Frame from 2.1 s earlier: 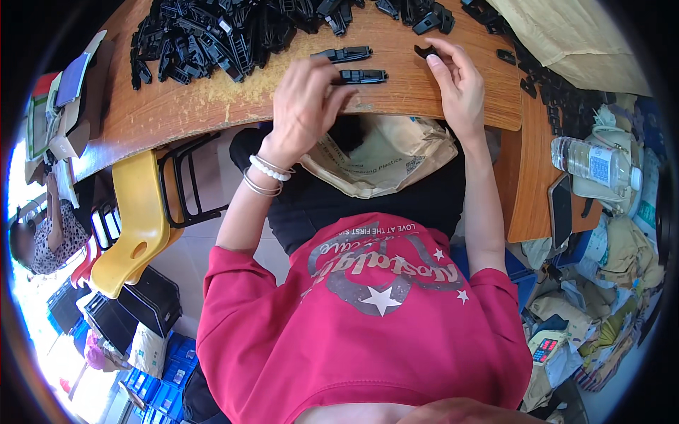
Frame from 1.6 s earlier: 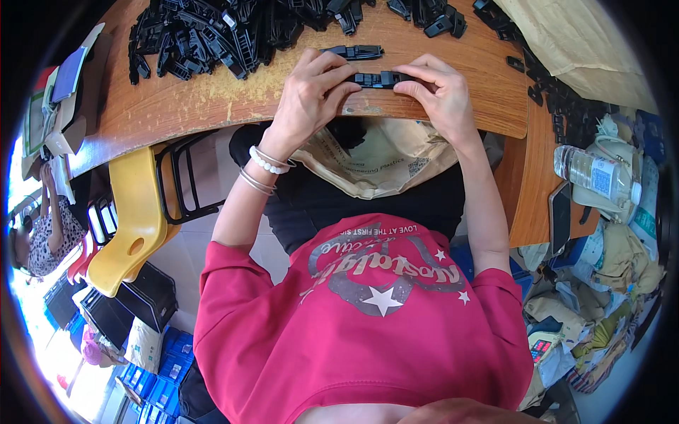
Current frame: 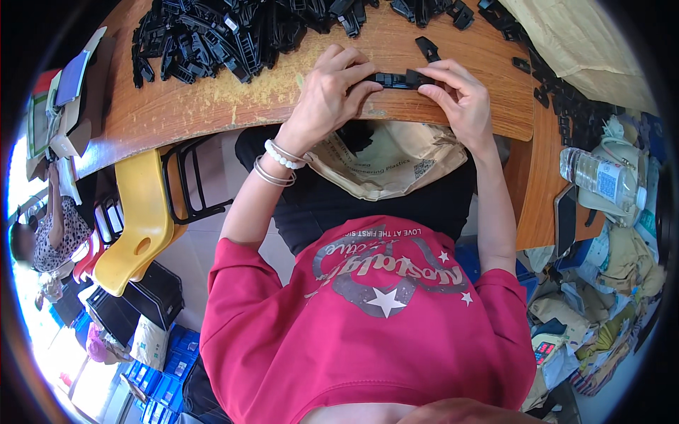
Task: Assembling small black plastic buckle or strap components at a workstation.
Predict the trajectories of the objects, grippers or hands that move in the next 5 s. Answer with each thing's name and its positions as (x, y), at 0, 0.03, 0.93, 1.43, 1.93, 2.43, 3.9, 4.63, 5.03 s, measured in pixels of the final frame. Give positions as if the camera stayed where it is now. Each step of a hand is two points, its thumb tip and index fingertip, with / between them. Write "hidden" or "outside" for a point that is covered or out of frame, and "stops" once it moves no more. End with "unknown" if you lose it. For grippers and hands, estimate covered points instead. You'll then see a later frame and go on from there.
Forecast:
long black buckle base: hidden hidden (367, 2) (394, 71) (398, 78) hidden hidden hidden hidden
small black buckle cap: (428, 49) (428, 49) (427, 49) (445, 78) (418, 82) hidden hidden hidden hidden
long black buckle base: hidden hidden hidden hidden hidden (358, 20) (384, 74) hidden hidden
small black buckle cap: hidden hidden (462, 14) (462, 14) (462, 14) (462, 14) (406, 77) hidden hidden
long black buckle base: hidden hidden hidden hidden hidden hidden hidden (387, 49) (385, 72)
small black buckle cap: hidden hidden hidden hidden hidden hidden (460, 33) (463, 32) (422, 70)
left hand: (375, 85)/(375, 72) (375, 86)/(375, 72) (363, 17)/(348, 15) (379, 66)/(397, 48) (397, 86)/(401, 72) (343, 35)/(353, 19) (383, 81)/(388, 66) (380, 60)/(387, 40) (378, 79)/(375, 62)
right hand: (419, 89)/(417, 71) (418, 90)/(417, 71) (418, 53)/(432, 35) (445, 87)/(452, 73) (426, 96)/(429, 78) (463, 31)/(466, 22) (411, 83)/(405, 65) (448, 30)/(456, 19) (423, 72)/(414, 57)

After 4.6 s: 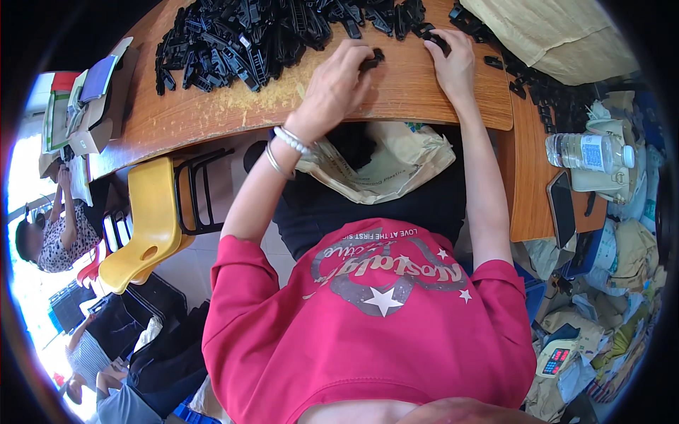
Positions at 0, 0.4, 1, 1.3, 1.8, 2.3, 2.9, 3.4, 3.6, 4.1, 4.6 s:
large tan paper sack: (554, 38) (554, 38) (554, 38) (554, 38) (554, 38) (554, 38) (554, 38) (554, 38) (554, 38) (554, 38) (525, 28)
long black buckle base: (370, 60) (372, 82) (382, 97) hidden hidden hidden hidden hidden hidden hidden hidden
small black buckle cap: (437, 41) (402, 76) (391, 95) hidden hidden hidden hidden hidden hidden hidden hidden
long black buckle base: hidden hidden hidden (357, 28) (375, 88) (375, 86) (367, 87) hidden hidden hidden hidden
small black buckle cap: hidden (421, 29) (421, 29) (425, 30) (399, 62) (411, 67) (384, 86) hidden hidden hidden hidden
left hand: (366, 71)/(369, 53) (366, 89)/(363, 74) (371, 86)/(372, 71) (369, 52)/(358, 44) (362, 90)/(359, 76) (364, 92)/(360, 79) (366, 96)/(369, 82) (398, 83)/(395, 72) (405, 87)/(403, 68) (410, 77)/(410, 45) (490, 32)/(473, 18)
right hand: (425, 42)/(431, 32) (404, 79)/(397, 68) (396, 90)/(393, 82) (428, 32)/(430, 20) (405, 69)/(404, 54) (419, 68)/(417, 58) (392, 94)/(390, 81) (411, 3)/outside outside outside (545, 74)/(564, 82)

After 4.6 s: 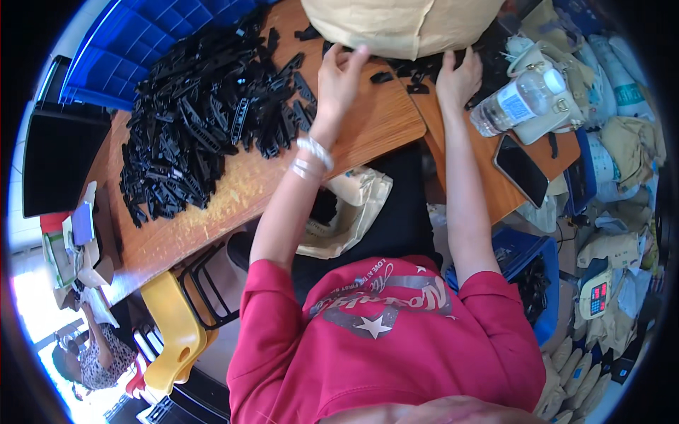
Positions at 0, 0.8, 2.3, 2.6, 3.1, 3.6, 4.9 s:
large tan paper sack: (403, 19) (417, 8) (415, 35) stops
long black buckle base: hidden hidden hidden hidden (312, 154) (310, 171) hidden
small black buckle cap: hidden hidden hidden (358, 127) (366, 120) (344, 147) hidden
left hand: (363, 54)/(348, 47) (353, 9)/(348, 24) (312, 152)/(301, 140) (300, 169)/(296, 154) (323, 166)/(309, 159) (305, 180)/(296, 170) (300, 171)/(299, 161)
right hand: (442, 51)/(466, 46) (360, 61)/(405, 45) (336, 80)/(328, 59) (363, 129)/(359, 121) (366, 120)/(364, 114) (346, 154)/(335, 139) (351, 132)/(347, 120)

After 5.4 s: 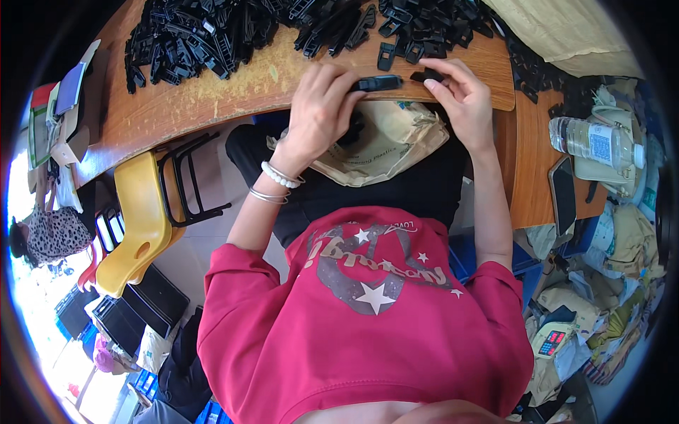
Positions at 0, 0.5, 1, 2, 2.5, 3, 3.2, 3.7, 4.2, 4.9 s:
small black buckle cap: (426, 76) (408, 83) (392, 87) hidden hidden hidden hidden hidden hidden hidden
long black buckle base: hidden hidden hidden (370, 25) (388, 74) (391, 79) (389, 80) hidden hidden hidden
small black buckle cap: hidden hidden hidden (395, 81) (413, 74) (414, 91) (405, 89) hidden hidden hidden
long black buckle base: hidden hidden hidden hidden (312, 58) (312, 58) (312, 58) (342, 74) (352, 79) hidden
small black buckle cap: hidden hidden hidden hidden hidden hidden hidden (413, 46) (387, 76) hidden
left hand: (355, 89)/(353, 74) (366, 90)/(365, 73) (369, 90)/(370, 76) (371, 61)/(384, 44) (372, 71)/(367, 53) (379, 83)/(383, 66) (382, 89)/(385, 74) (334, 87)/(328, 78) (344, 86)/(341, 70) (371, 64)/(370, 46)
right hand: (424, 84)/(418, 65) (413, 91)/(403, 73) (405, 90)/(403, 76) (398, 90)/(399, 72) (413, 85)/(419, 68) (406, 104)/(420, 89) (403, 102)/(413, 91) (414, 56)/(418, 48) (387, 88)/(384, 68) (447, 59)/(452, 56)

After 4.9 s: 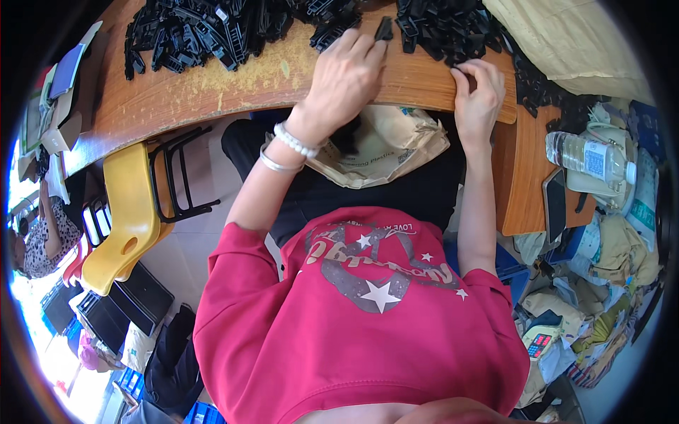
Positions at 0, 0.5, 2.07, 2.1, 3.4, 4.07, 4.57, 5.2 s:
long black buckle base: (383, 32) (385, 55) (375, 82) (376, 81) hidden hidden hidden hidden
small black buckle cap: (458, 64) (440, 71) (395, 84) (396, 83) hidden hidden hidden hidden
long black buckle base: hidden hidden hidden hidden hidden (349, 41) (365, 77) (362, 83)
small black buckle cap: hidden hidden hidden hidden hidden (396, 26) (400, 71) (389, 82)
left hand: (382, 67)/(384, 48) (374, 65)/(365, 57) (375, 89)/(375, 76) (375, 91)/(375, 78) (372, 87)/(376, 69) (335, 59)/(332, 49) (360, 86)/(358, 69) (370, 91)/(373, 73)
right hand: (455, 68)/(461, 66) (432, 79)/(435, 55) (399, 92)/(398, 77) (400, 93)/(398, 78) (412, 95)/(411, 76) (393, 29)/(403, 23) (404, 79)/(398, 60) (395, 90)/(392, 73)

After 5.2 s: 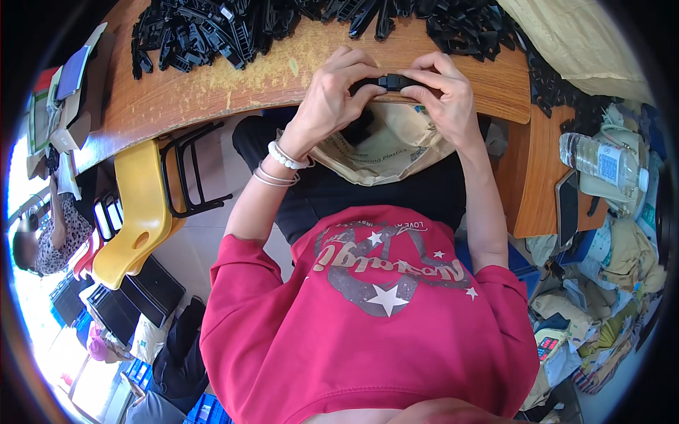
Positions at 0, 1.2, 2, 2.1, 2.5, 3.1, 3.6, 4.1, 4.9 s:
small black buckle cap: hidden hidden (441, 45) (439, 46) (432, 63) (423, 83) hidden hidden hidden
long black buckle base: hidden hidden hidden hidden hidden hidden (353, 5) (371, 61) (393, 110)
small black buckle cap: hidden hidden hidden (415, 41) (415, 41) (415, 41) (413, 44) (452, 61) (384, 96)
left hand: (380, 91)/(382, 72) (391, 77)/(394, 63) (392, 37)/(408, 20) (375, 44)/(383, 27) (376, 80)/(372, 64) (377, 81)/(381, 66) (362, 28)/(352, 19) (367, 69)/(380, 53) (387, 70)/(384, 43)
right hand: (405, 90)/(401, 73) (429, 92)/(434, 75) (430, 44)/(437, 38) (432, 45)/(439, 39) (437, 71)/(434, 51) (423, 95)/(425, 75) (412, 46)/(419, 39) (443, 69)/(444, 48) (412, 76)/(408, 63)

